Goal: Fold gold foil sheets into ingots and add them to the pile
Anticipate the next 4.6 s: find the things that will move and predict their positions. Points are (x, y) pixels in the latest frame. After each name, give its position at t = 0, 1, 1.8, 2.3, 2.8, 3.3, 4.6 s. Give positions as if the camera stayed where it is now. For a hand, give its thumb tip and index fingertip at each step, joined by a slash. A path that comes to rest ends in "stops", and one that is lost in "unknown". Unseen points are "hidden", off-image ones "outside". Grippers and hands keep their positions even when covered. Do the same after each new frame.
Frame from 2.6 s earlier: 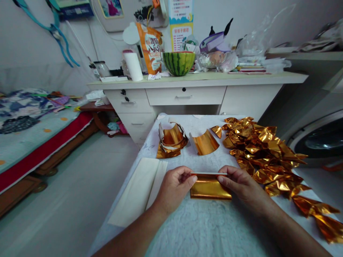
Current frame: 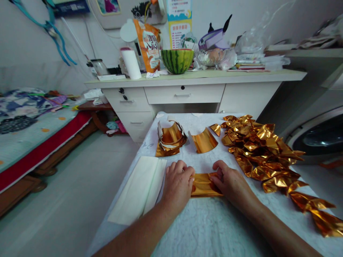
left hand: (191, 178)/(194, 178) (197, 191)/(199, 186) (192, 193)/(198, 182) (197, 195)/(199, 194) (192, 194)/(197, 188) stops
right hand: (214, 177)/(214, 173) (208, 185)/(208, 183) (206, 185)/(201, 187) (206, 188)/(198, 188) (201, 191)/(200, 185) (198, 191)/(202, 168) (212, 194)/(208, 197)

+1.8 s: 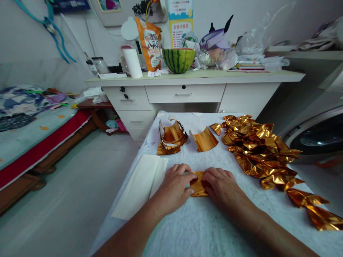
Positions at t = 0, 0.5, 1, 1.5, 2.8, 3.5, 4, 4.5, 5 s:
left hand: (193, 190)/(199, 180) (198, 192)/(200, 191) (193, 191)/(198, 186) (191, 192)/(197, 185) (193, 193)/(197, 187) (189, 195)/(199, 183) (188, 196)/(199, 187) (194, 202)/(201, 188) (198, 196)/(201, 193)
right hand: (206, 183)/(201, 184) (206, 185)/(199, 185) (202, 189)/(201, 182) (199, 188)/(202, 166) (212, 191)/(209, 194) (205, 192)/(204, 180) (223, 189)/(217, 172) (228, 198)/(218, 195) (220, 191)/(213, 193)

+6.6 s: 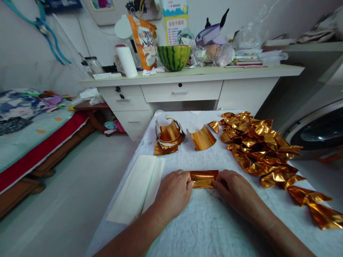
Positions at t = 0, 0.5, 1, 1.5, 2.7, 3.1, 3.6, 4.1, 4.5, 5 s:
right hand: (215, 181)/(218, 187) (215, 182)/(218, 187) (215, 182)/(218, 187) (215, 180)/(217, 187) (214, 183)/(209, 187) (197, 183)/(205, 182) (201, 182)/(205, 178) (217, 181)/(217, 174) (225, 180)/(220, 175) (208, 187)/(203, 191)

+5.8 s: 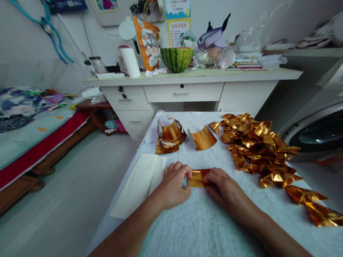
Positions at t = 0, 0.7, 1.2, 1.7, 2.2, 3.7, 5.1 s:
gold foil sheet with white backing: (200, 178) (204, 178) (204, 174) (202, 176) (201, 178) (198, 169) (202, 183)
left hand: (183, 188)/(190, 180) (192, 185)/(191, 176) (191, 174)/(190, 175) (190, 167)/(187, 169) (187, 166)/(186, 162) (192, 173)/(194, 178) (189, 180)/(194, 180)
right hand: (210, 185)/(206, 187) (213, 181)/(213, 164) (216, 177)/(216, 178) (215, 178)/(219, 182) (214, 180)/(216, 182) (211, 176)/(207, 173) (215, 177)/(212, 180)

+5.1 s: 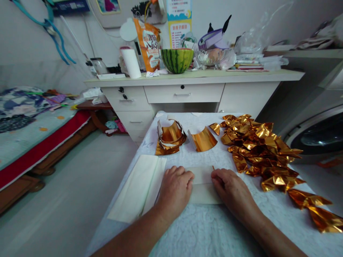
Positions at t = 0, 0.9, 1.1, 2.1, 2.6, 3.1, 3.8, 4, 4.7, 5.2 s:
left hand: (189, 182)/(194, 183) (196, 190)/(204, 187) (202, 199)/(205, 186) (203, 194)/(205, 187) (199, 190)/(199, 196) (195, 183)/(196, 187) (194, 182)/(196, 186) (194, 182)/(196, 186) (193, 181)/(189, 171) (193, 182)/(193, 170)
right hand: (215, 180)/(212, 182) (209, 202)/(207, 185) (218, 205)/(207, 184) (214, 199)/(208, 186) (216, 190)/(212, 194) (213, 181)/(213, 186) (215, 180)/(215, 175) (214, 180)/(216, 175) (215, 179)/(216, 177) (214, 180)/(215, 179)

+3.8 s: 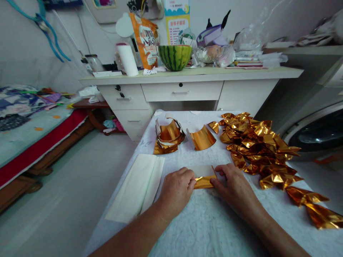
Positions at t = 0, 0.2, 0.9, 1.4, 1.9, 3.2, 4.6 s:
left hand: (193, 181)/(195, 185) (193, 180)/(194, 184) (192, 180)/(188, 170) (192, 180)/(192, 169) (191, 180)/(190, 167) (196, 177)/(193, 173) (195, 179)/(194, 175)
right hand: (214, 178)/(214, 173) (213, 179)/(214, 174) (214, 178)/(215, 176) (213, 178)/(214, 177) (214, 178)/(216, 179) (215, 173)/(216, 179) (216, 178)/(219, 186)

